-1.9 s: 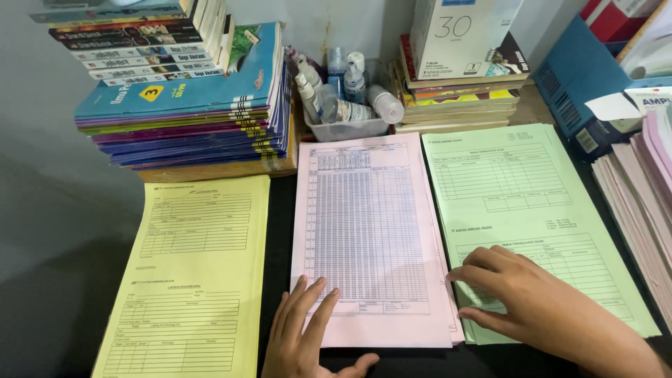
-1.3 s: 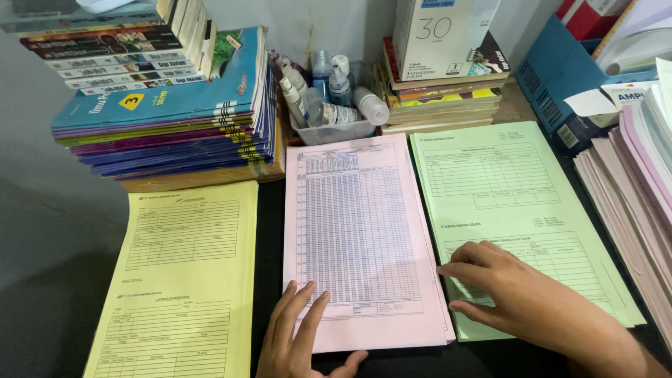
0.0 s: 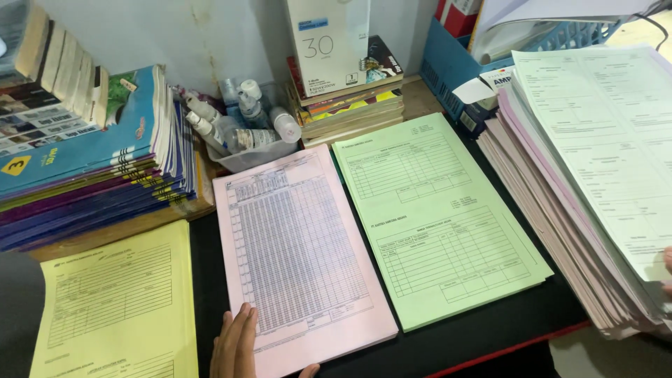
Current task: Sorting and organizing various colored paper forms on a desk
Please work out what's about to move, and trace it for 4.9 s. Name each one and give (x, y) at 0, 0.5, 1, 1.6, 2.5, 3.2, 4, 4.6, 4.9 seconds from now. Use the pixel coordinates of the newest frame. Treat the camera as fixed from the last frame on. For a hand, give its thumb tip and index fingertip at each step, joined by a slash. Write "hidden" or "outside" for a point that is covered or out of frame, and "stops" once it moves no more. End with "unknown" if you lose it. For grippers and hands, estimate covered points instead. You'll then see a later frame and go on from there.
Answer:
green four-panel form sheet: hidden hidden (555, 192) (429, 214) (428, 215) (431, 210) (432, 212) hidden hidden
left hand: (286, 361)/(258, 313) (284, 366)/(259, 313) (313, 359)/(257, 312) (313, 357)/(255, 313) (312, 360)/(256, 311) (320, 359)/(253, 313) (328, 372)/(272, 313) (324, 371)/(276, 315) (325, 371)/(277, 315)

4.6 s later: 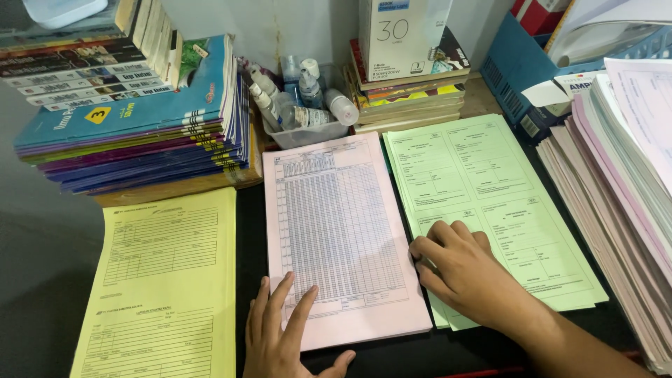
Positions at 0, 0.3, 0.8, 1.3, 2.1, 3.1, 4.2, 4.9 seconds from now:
sheaf of green forms: (487, 213) (486, 212) (494, 209) (494, 206) (474, 271) (459, 268) (402, 244) (381, 202)
left hand: (352, 349)/(314, 288) (353, 350)/(314, 289) (350, 344)/(311, 290) (355, 354)/(309, 294) (445, 314)/(422, 263) (370, 317)/(366, 256) (341, 283)/(329, 236) (289, 307)/(247, 230)
right hand: (418, 266)/(417, 259) (423, 259)/(420, 257) (459, 249)/(444, 250) (488, 259)/(473, 223) (442, 375)/(424, 361) (543, 289)/(529, 233) (475, 261)/(457, 226) (491, 262)/(524, 194)

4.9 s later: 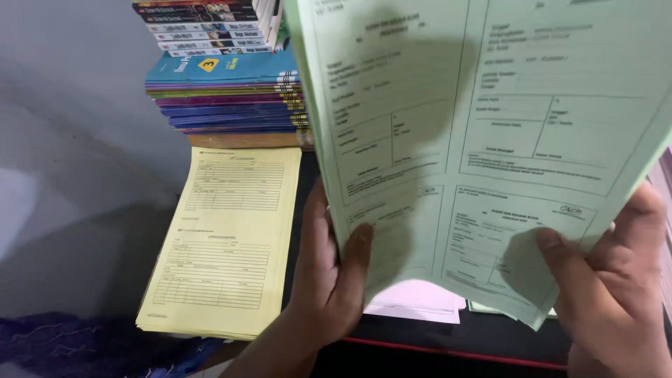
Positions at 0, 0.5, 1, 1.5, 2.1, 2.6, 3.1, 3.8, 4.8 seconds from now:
sheaf of green forms: (457, 158) (419, 155) (478, 145) (419, 217) (416, 207) (405, 202) (407, 191) (469, 200) (549, 257)
left hand: (365, 225)/(340, 160) (359, 204)/(294, 150) (342, 228)/(322, 194) (301, 241)/(285, 220) (302, 237)/(274, 217) (305, 232)/(275, 208) (299, 225)/(299, 218) (370, 256)/(357, 234) (484, 291)/(497, 266)
right hand: (545, 235)/(593, 177) (501, 178)/(535, 143) (569, 175)/(603, 151) (519, 238)/(528, 217) (540, 230)/(582, 218) (515, 222)/(519, 203) (522, 214)/(523, 189) (623, 277)/(536, 232) (624, 359)/(624, 305)

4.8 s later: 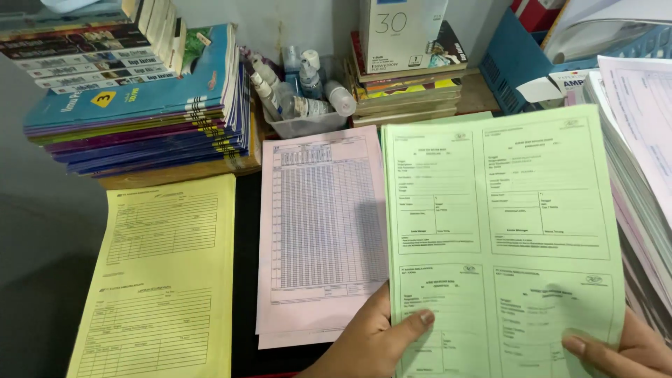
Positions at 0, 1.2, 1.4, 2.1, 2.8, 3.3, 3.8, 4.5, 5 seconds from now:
sheaf of green forms: (488, 255) (325, 193) (306, 189) (391, 215) (492, 205) (475, 199) (470, 200) (458, 203) (465, 204)
left hand: (430, 308)/(441, 276) (261, 263)/(229, 232) (259, 256)/(244, 218) (344, 258)/(326, 220) (316, 311)/(303, 285) (349, 356)/(330, 306) (352, 334)/(332, 293) (345, 335)/(304, 264) (342, 333)/(299, 264)
right hand: (568, 340)/(561, 286) (398, 238)/(409, 206) (400, 232)/(400, 223) (472, 294)/(463, 283) (532, 268)/(522, 241) (513, 259)/(522, 221) (509, 261)/(522, 221) (529, 266)/(510, 221) (575, 314)/(588, 256)

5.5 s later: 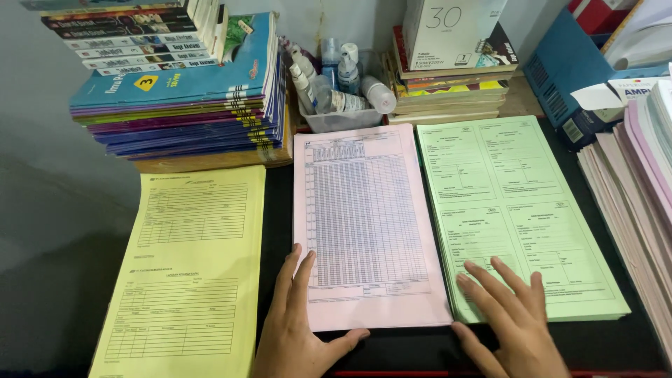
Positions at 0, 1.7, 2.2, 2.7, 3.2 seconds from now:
pink landscape table form: outside outside outside (648, 249) (382, 219)
left hand: (367, 331)/(312, 255) (369, 324)/(316, 256) (351, 307)/(316, 257) (369, 331)/(313, 255) (346, 334)/(293, 252)

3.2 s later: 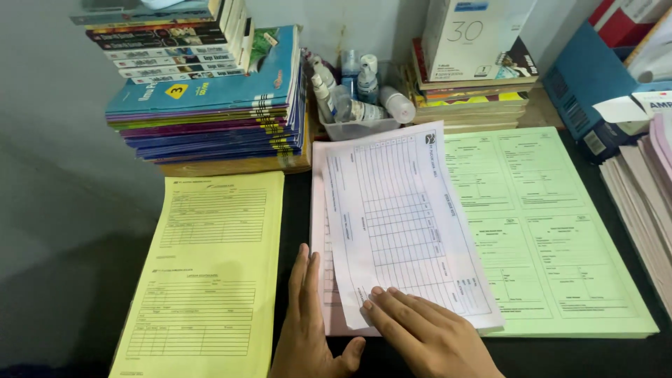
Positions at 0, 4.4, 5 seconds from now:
pink landscape table form: (404, 226) (387, 228) (387, 228)
white four-panel form sheet: hidden (608, 219) (551, 225)
left hand: (368, 339)/(315, 255) (385, 337)/(349, 272) (386, 331)/(354, 273)
right hand: (384, 344)/(366, 307) (597, 357)/(595, 340) (556, 324)/(548, 304)

